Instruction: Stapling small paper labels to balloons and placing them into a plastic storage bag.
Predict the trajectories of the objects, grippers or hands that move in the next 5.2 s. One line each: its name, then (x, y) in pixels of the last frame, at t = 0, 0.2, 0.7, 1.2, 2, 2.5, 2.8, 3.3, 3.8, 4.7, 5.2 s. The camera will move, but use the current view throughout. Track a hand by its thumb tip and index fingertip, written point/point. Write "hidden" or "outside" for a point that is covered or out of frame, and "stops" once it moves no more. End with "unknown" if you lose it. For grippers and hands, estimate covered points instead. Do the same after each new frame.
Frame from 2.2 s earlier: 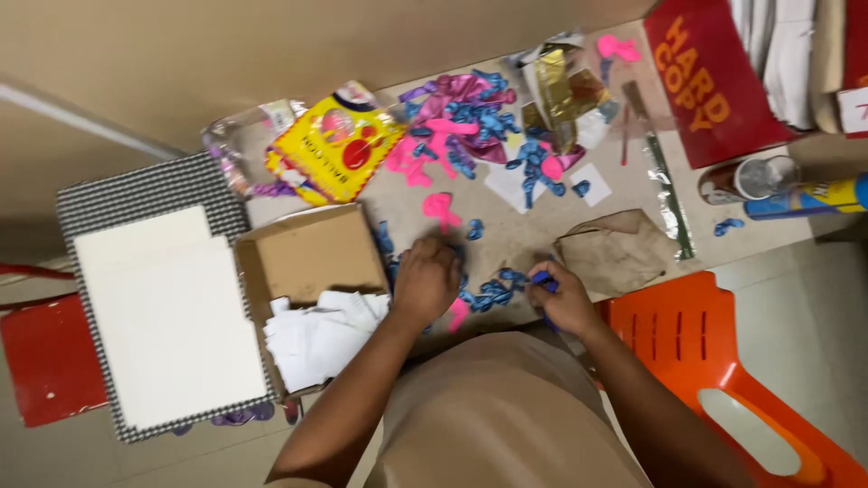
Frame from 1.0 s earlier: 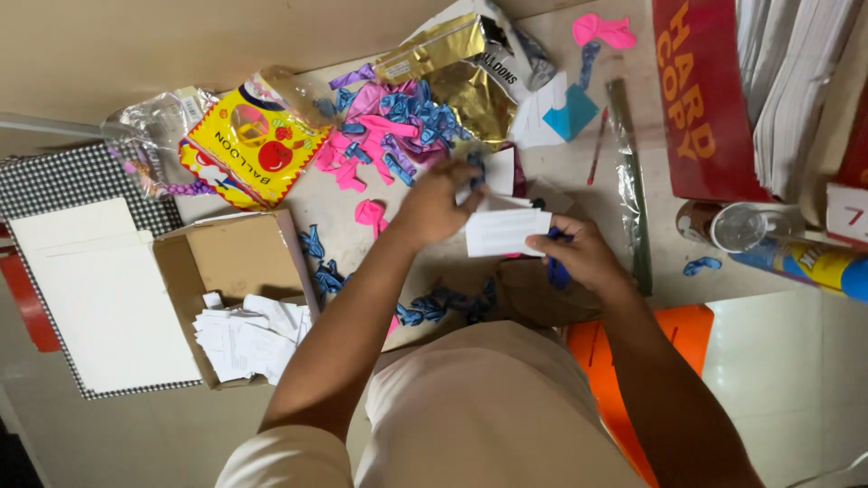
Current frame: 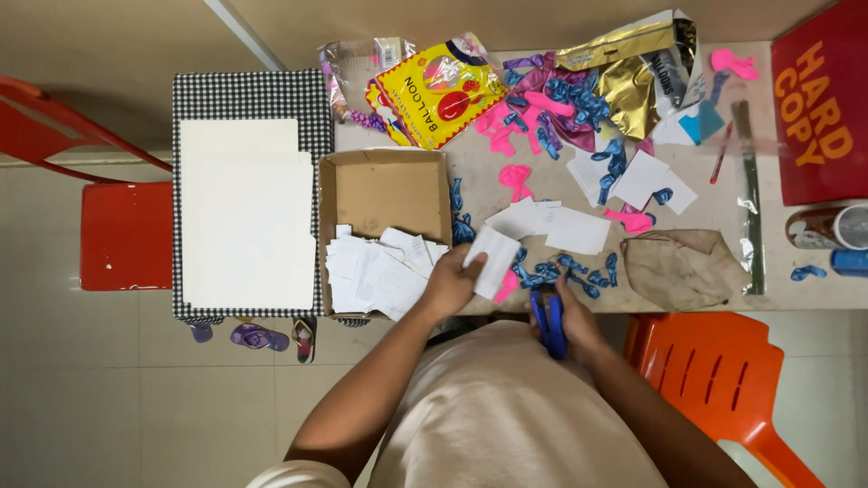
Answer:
blue stapler: (549, 323) (532, 300) (492, 284) (517, 304) (588, 236) (632, 230) (609, 228) (537, 262) (503, 293) (553, 297) (591, 268)
stack of white paper labels: (491, 260) (494, 281) (478, 298) (402, 286) (388, 300) stops
stack of white paper labels: (522, 220) (522, 220) (522, 220) (522, 220) (531, 209) (535, 220) (559, 236) (499, 293) (474, 292) (516, 305) (544, 290)
left hand: (481, 252)/(492, 259) (486, 277)/(490, 272) (466, 291)/(463, 293) (390, 270)/(385, 255) (509, 217)/(512, 196) (519, 211)/(525, 191) (534, 230)/(537, 223) (504, 266)/(527, 277) (480, 301)/(489, 304) (529, 311)/(539, 314) (558, 292)/(578, 287)
right hand: (554, 279)/(529, 307) (552, 254)/(521, 278) (490, 256)/(489, 276) (509, 272)/(506, 299) (570, 237)/(582, 233) (611, 235)/(618, 231) (587, 242)/(593, 233) (526, 281)/(523, 264) (490, 311)/(487, 284) (542, 310)/(529, 262) (584, 244)/(571, 265)

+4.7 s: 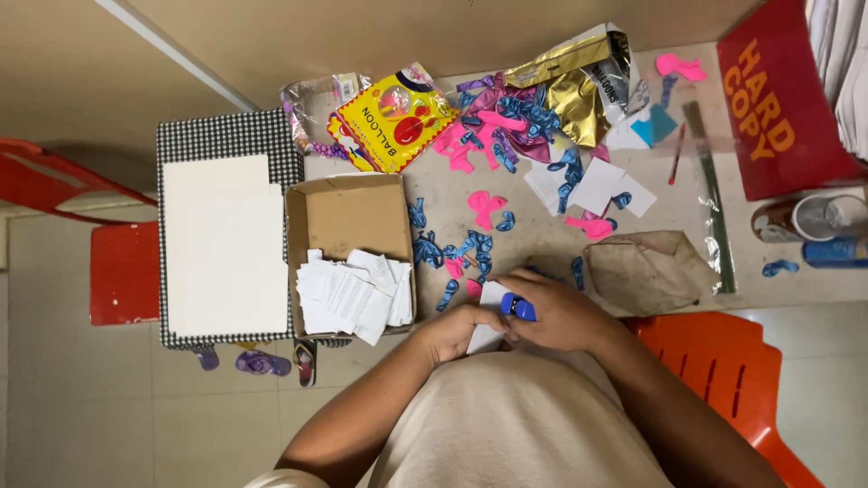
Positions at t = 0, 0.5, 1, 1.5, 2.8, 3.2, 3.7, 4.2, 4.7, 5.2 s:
blue stapler: (518, 308) (559, 278) (535, 282) (503, 278) (531, 280) (559, 267) (553, 299) (475, 294) (441, 308) (580, 286)
stack of white paper labels: (488, 317) (515, 302) (505, 300) (469, 297) (484, 308) (521, 304) (510, 287) (457, 292) (421, 316) (382, 308)
left hand: (502, 322)/(512, 325) (525, 302)/(546, 296) (522, 299)/(536, 306) (466, 321)/(456, 289) (506, 303)/(513, 307) (534, 292)/(544, 285) (511, 286)/(524, 301) (459, 302)/(458, 303) (420, 324)/(422, 325) (423, 250)/(406, 243)
right hand: (508, 321)/(494, 275) (549, 254)/(541, 276) (529, 252)/(508, 266) (481, 293)/(467, 261) (503, 285)/(481, 270) (529, 276)/(518, 270) (549, 246)/(526, 282) (468, 260)/(458, 282) (430, 275)/(441, 297) (557, 263)/(560, 263)

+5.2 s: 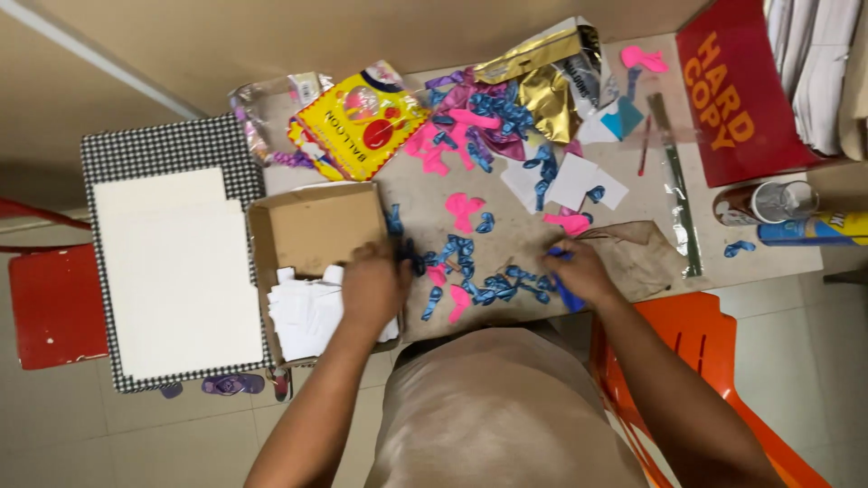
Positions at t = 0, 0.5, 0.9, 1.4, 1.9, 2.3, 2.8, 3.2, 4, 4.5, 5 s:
blue stapler: (566, 285) (596, 159) (617, 165) (644, 174) (676, 170) (675, 155) (680, 167) (652, 203) (491, 324) (541, 282) (599, 204)
gold foil balloon bag: (549, 76) (549, 76) (502, 62) (470, 79) stops
stack of white paper labels: (368, 325) (329, 320) (329, 320) (329, 320) (329, 320) (329, 320) (329, 320) (329, 320) hidden hidden hidden
stack of white paper labels: hidden hidden hidden (624, 132) (644, 134) (653, 117) (653, 133) (618, 167) (367, 310) (353, 318) (353, 318)
stack of white paper labels: hidden hidden (614, 71) (614, 71) (630, 77) (632, 77) (616, 112) (555, 173) (522, 194) (522, 194) (535, 189)
left hand: (408, 264)/(389, 258) (563, 199)/(574, 179) (524, 139)/(519, 108) (555, 149)/(569, 123) (569, 125)/(568, 92) (605, 112)/(591, 69) (584, 120)/(590, 97) (544, 167)/(530, 153) (361, 309)/(352, 308) (457, 266)/(449, 240) (528, 199)/(514, 164)
right hand: (542, 263)/(544, 262) (586, 160)/(592, 144) (580, 134)/(584, 125) (632, 131)/(636, 135) (674, 127)/(670, 129) (686, 106)/(679, 110) (687, 122)/(683, 126) (642, 172)/(639, 168) (471, 315)/(468, 308) (520, 269)/(522, 260) (579, 198)/(580, 194)

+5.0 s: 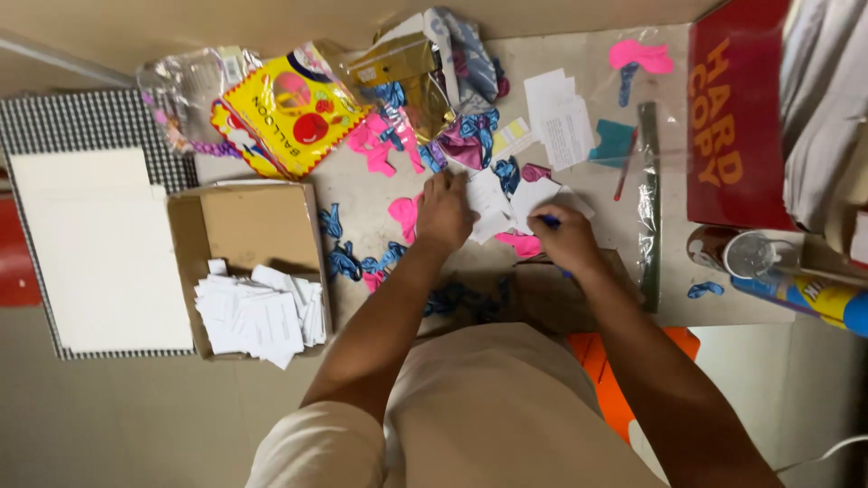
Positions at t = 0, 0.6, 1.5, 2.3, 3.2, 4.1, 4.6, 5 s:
blue stapler: (553, 230) (503, 227) (416, 326) (488, 315) (472, 328) (490, 303) (499, 289) (493, 309)
stack of white paper labels: (486, 203) (470, 218) (390, 286) (453, 270) (415, 297) (381, 309) (386, 290) (453, 279)
left hand: (475, 215)/(463, 174) (467, 217)/(458, 212) (379, 285)/(373, 286) (445, 270)/(440, 267) (412, 296)/(425, 282) (371, 305)/(392, 292) (387, 292)/(399, 287) (443, 276)/(456, 273)
right hand: (532, 221)/(535, 216) (473, 227)/(491, 212) (378, 314)/(406, 284) (458, 292)/(459, 276) (432, 307)/(433, 311) (461, 263)/(497, 237) (468, 262)/(483, 255) (463, 279)/(465, 277)

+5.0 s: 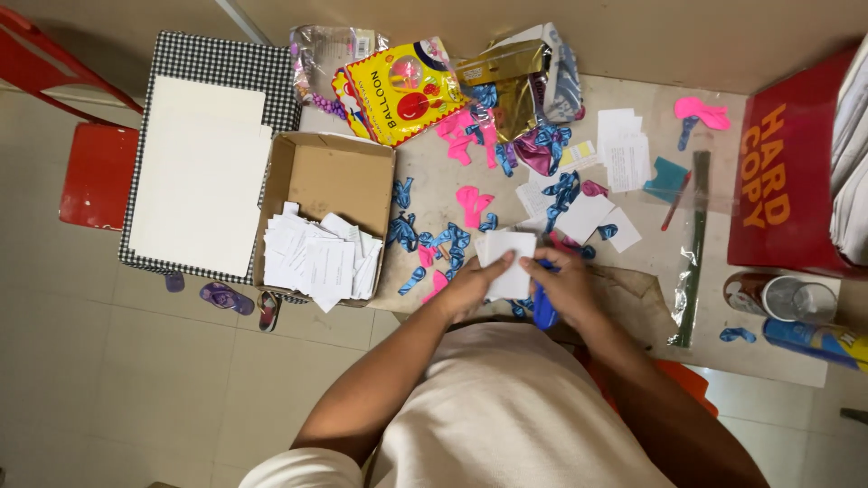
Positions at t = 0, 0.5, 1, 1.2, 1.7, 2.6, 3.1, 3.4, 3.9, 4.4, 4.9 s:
blue stapler: (544, 296) (541, 295) (514, 287) (497, 297) (461, 317) (478, 312) (572, 326) (625, 262) (639, 249) (657, 234) (648, 254)
stack of white paper labels: (507, 264) (499, 317) (474, 310) (457, 298) (443, 299) (349, 252) (326, 243) stops
stack of white paper labels: hidden (533, 240) (533, 240) (533, 240) (533, 240) (533, 240) (549, 239) (549, 246) (566, 196) (574, 193) (551, 227)
white paper label: (583, 217) (583, 217) (583, 217) (583, 217) (583, 217) (583, 217) (583, 217) (583, 217) (602, 218) (626, 236) (611, 253)
left hand: (505, 254)/(513, 258) (506, 300)/(527, 310) (478, 329)/(500, 317) (460, 311)/(475, 298) (427, 303)/(427, 296) (360, 244)/(347, 223) (538, 265)/(532, 232) (537, 250)/(534, 222) (562, 196)/(556, 179) (572, 204)/(554, 166) (544, 230)/(547, 202)
right hand: (523, 260)/(522, 262) (521, 301)/(507, 277) (488, 292)/(481, 282) (469, 282)/(469, 276) (478, 262)/(448, 286) (479, 268)/(476, 293) (562, 290)/(563, 289) (607, 238)/(612, 237) (618, 221)/(630, 221) (624, 240)/(660, 221) (627, 251)/(626, 246)

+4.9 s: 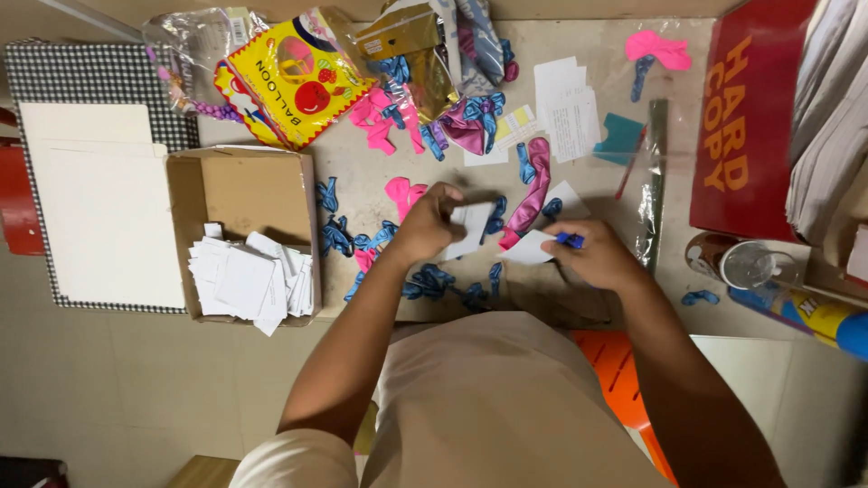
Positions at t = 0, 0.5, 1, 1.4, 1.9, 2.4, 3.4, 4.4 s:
blue stapler: (570, 241) (491, 248) (404, 284) (428, 293) (414, 305) (464, 290) (388, 312) (484, 238)
stack of white paper labels: (467, 229) (386, 277) (348, 301) (342, 326) (376, 322) (417, 289) (296, 308) (245, 304)
white paper label: (530, 248) (459, 260) (454, 247) (454, 247) (454, 247) (454, 247) (454, 247) (452, 259)
left hand: (462, 233)/(459, 201) (377, 279)/(409, 247) (343, 297)/(374, 277) (340, 326)/(382, 303) (385, 331)/(403, 312) (418, 300)/(419, 305) (306, 312)/(313, 312) (416, 286)/(415, 271)
right hand: (546, 243)/(548, 235) (469, 262)/(469, 246) (383, 291)/(389, 283) (402, 291)/(413, 267) (386, 308)/(386, 296) (468, 241)/(449, 268) (364, 272)/(372, 300) (465, 244)/(480, 225)

